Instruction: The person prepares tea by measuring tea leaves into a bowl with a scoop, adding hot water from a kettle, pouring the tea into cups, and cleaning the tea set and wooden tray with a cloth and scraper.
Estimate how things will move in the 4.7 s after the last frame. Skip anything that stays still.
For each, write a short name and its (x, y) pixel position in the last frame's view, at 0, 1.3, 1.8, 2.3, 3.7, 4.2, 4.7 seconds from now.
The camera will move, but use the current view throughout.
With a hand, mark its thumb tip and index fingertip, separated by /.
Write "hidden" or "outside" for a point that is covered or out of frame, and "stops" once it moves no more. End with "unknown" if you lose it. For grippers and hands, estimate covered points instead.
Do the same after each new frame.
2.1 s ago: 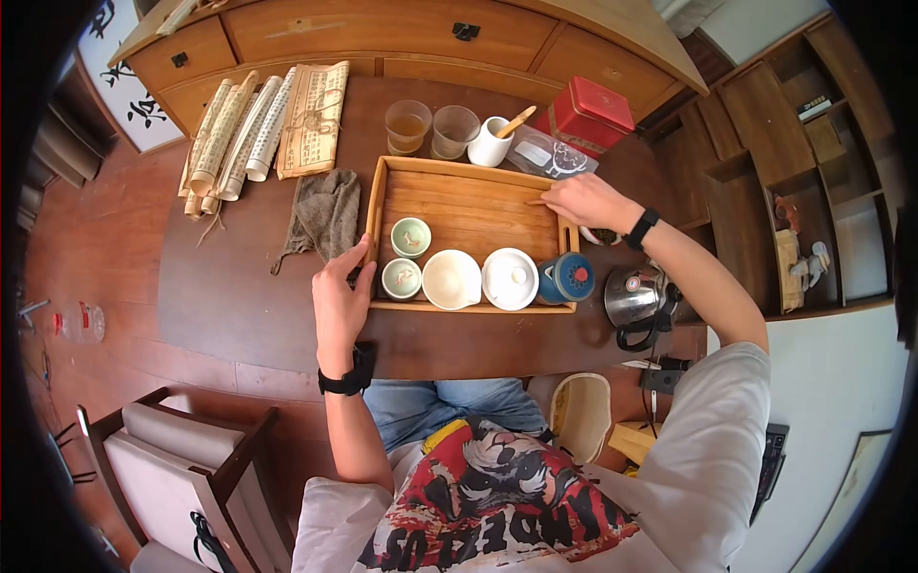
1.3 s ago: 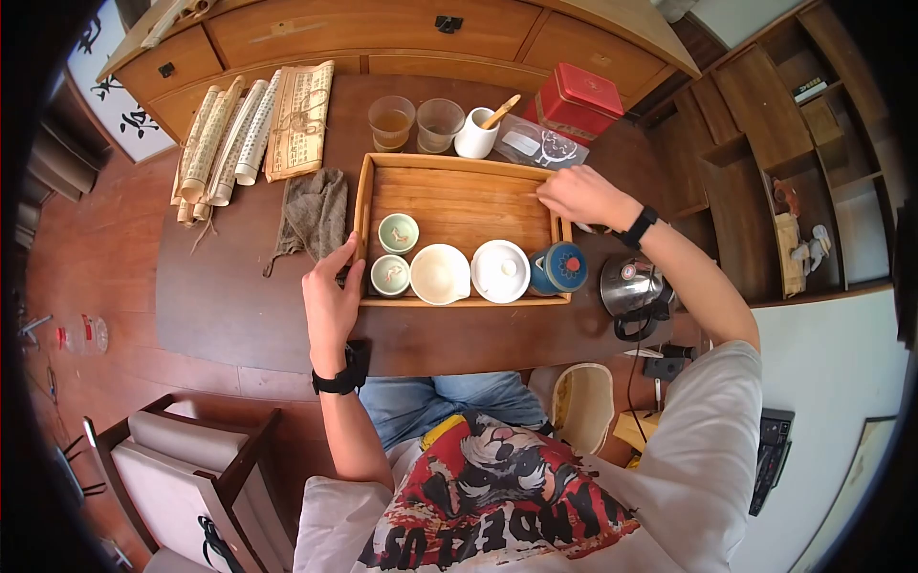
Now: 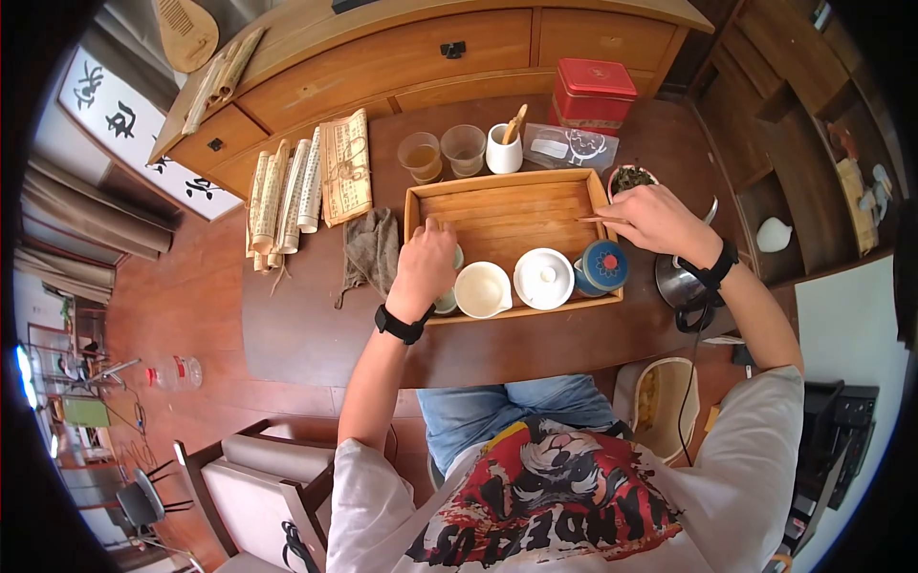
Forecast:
small green teacup: (455, 256) (426, 201) stops
small green teacup: (445, 299) (445, 299) (447, 293) (436, 242) hidden hidden (429, 235)
white spouted tea pitcher: (483, 289) (483, 289) (483, 289) (483, 289) (465, 198) stops
left hand: (449, 265)/(444, 237) (442, 295)/(445, 247) (455, 310)/(434, 258) (446, 261)/(422, 207) (474, 211)/(449, 157) (474, 206)/(447, 157) (554, 307)/(542, 237)

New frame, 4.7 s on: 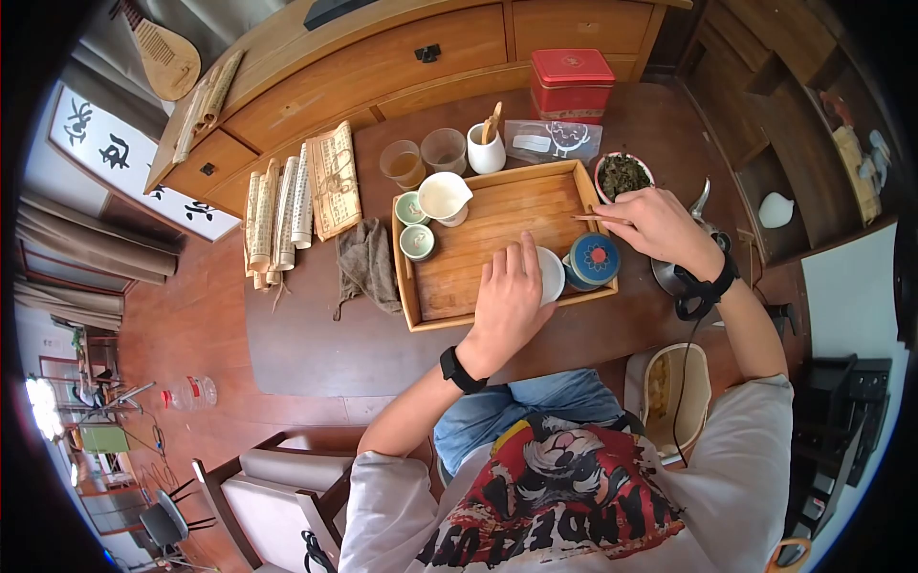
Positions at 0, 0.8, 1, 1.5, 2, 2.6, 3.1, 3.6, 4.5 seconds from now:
white lidded gaiwan: (545, 275) (507, 193) (505, 190) (495, 191) stops
blue lidded mug with red knob: (592, 261) (592, 261) (592, 261) (602, 260) (589, 242) (563, 170) (555, 170) stops
small wooden scraper: (587, 216) (595, 207) (593, 207) (598, 199) (616, 186) (626, 202) (576, 224) (568, 265) (487, 260)
left hand: (547, 305)/(527, 235) (512, 215)/(490, 162) (513, 214)/(485, 162) (593, 293)/(589, 216) (590, 272)/(580, 201) (571, 197)/(548, 140) (554, 200)/(526, 147) (415, 294)/(404, 275) (410, 279)/(412, 273)
right hand: (608, 223)/(600, 212) (615, 215)/(612, 207) (615, 216)/(611, 208) (620, 208)/(614, 196) (636, 198)/(632, 194) (645, 215)/(642, 209) (586, 231)/(589, 228) (588, 274)/(590, 273) (495, 260)/(505, 263)

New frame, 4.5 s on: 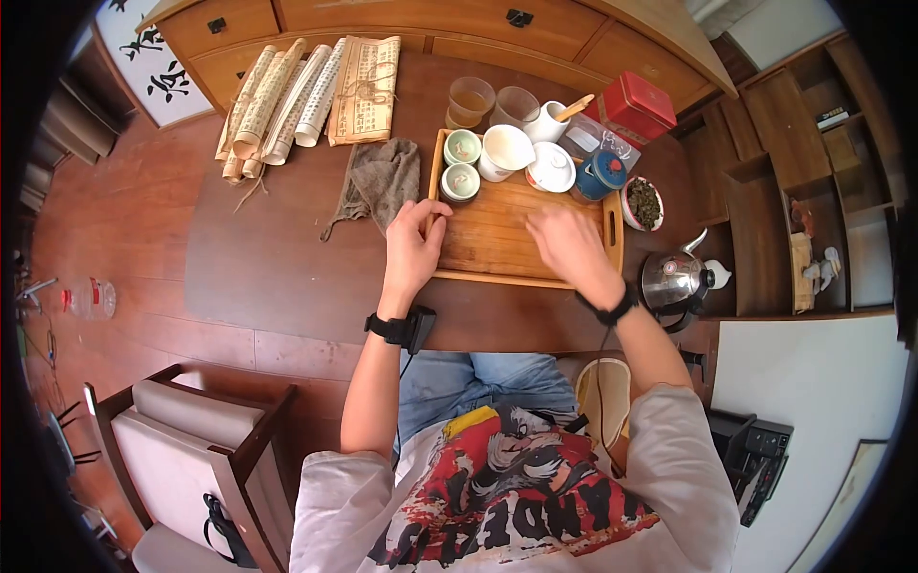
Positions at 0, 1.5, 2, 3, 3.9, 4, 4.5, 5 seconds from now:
small wooden scraper: (528, 225) (472, 258) (447, 247) hidden (592, 259) (581, 262) (543, 254) (513, 249)
left hand: (439, 219)/(444, 213) (442, 220)/(445, 211) (437, 215)/(446, 210) (437, 243)/(435, 218) (565, 310)/(565, 294) (581, 303)/(573, 285) (537, 266)/(537, 279) (498, 251)/(504, 232)
right hand: (538, 228)/(544, 234) (502, 269)/(494, 257) (481, 248)/(457, 241) (602, 234)/(610, 233) (606, 274)/(606, 262) (594, 281)/(595, 263) (571, 311)/(577, 277) (628, 296)/(630, 278)

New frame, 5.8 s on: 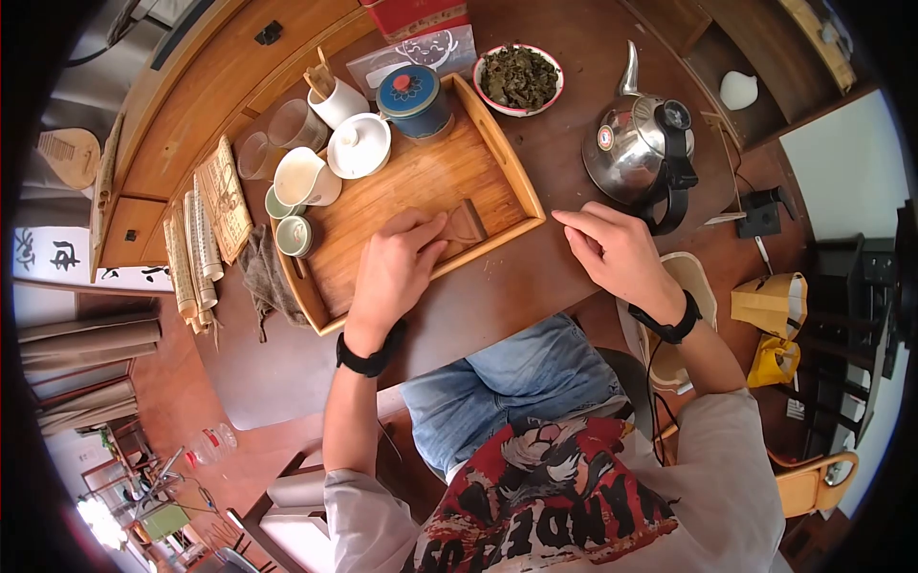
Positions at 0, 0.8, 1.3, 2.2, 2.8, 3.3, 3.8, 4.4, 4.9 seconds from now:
small wooden scraper: (463, 223) (500, 205) (500, 77) (451, 131) (468, 137) (513, 211) (427, 225) (479, 215) (500, 205)
left hand: (440, 246)/(443, 220) (481, 214)/(479, 199) (474, 101)/(471, 85) (460, 133)/(455, 119) (463, 152)/(463, 147) (493, 236)/(501, 219) (406, 230)/(400, 212) (464, 234)/(461, 217) (484, 211)/(481, 201)
right hand: (573, 232)/(561, 216) (578, 238)/(566, 224) (580, 237)/(570, 224) (578, 241)/(572, 229) (577, 241)/(569, 230) (576, 240)/(567, 230) (549, 111)/(527, 91) (531, 161)/(523, 160) (539, 166)/(526, 158)

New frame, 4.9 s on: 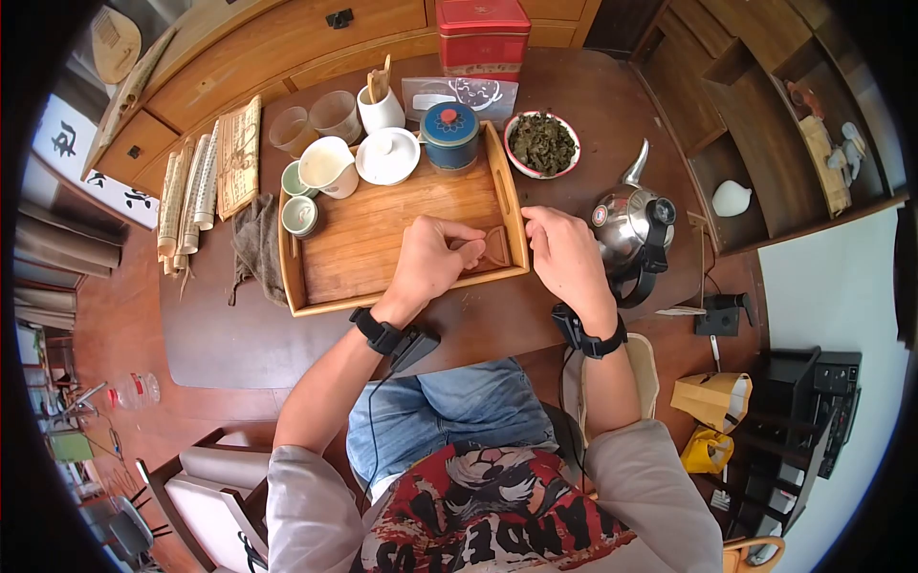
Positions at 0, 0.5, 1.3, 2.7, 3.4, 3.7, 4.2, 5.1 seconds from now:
small wooden scraper: (493, 248) (534, 174) (479, 192) (431, 246) (381, 270) (427, 261) (489, 248) (546, 133)
left hand: (479, 249)/(478, 240) (511, 177)/(513, 169) (472, 192)/(474, 184) (408, 242)/(409, 223) (363, 281)/(365, 262) (408, 272)/(406, 253) (471, 259)/(468, 240) (521, 143)/(523, 132)
right hand: (538, 224)/(529, 214) (599, 253)/(590, 223) (571, 260)/(564, 242) (535, 266)/(529, 245) stops

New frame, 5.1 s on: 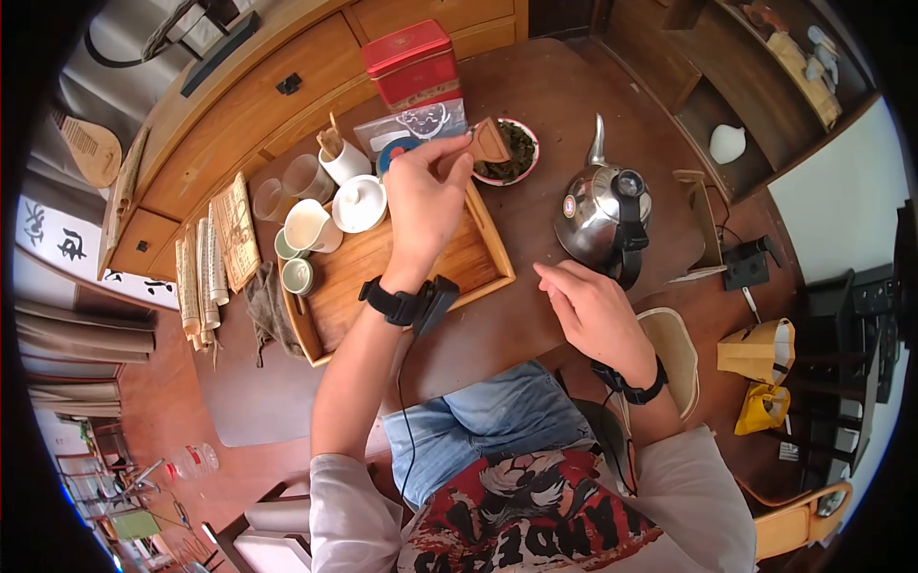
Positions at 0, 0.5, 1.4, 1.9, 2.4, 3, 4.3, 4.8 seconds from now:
small wooden scraper: (489, 142) (495, 130) (486, 220) (481, 264) (432, 252) (451, 216) hidden (461, 264)
left hand: (466, 159)/(468, 148) (472, 143)/(475, 127) (442, 204)/(445, 199) (464, 281)/(473, 266) (418, 247)/(419, 244) (443, 225)/(439, 218) (464, 243)/(457, 241) (457, 282)/(459, 266)
right hand: (554, 290)/(541, 269) (542, 291)/(531, 272) (527, 296)/(520, 278) (526, 299)/(513, 277) (523, 304)/(511, 282) (521, 301)/(509, 280) (522, 293)/(511, 272) (517, 289)/(506, 266)

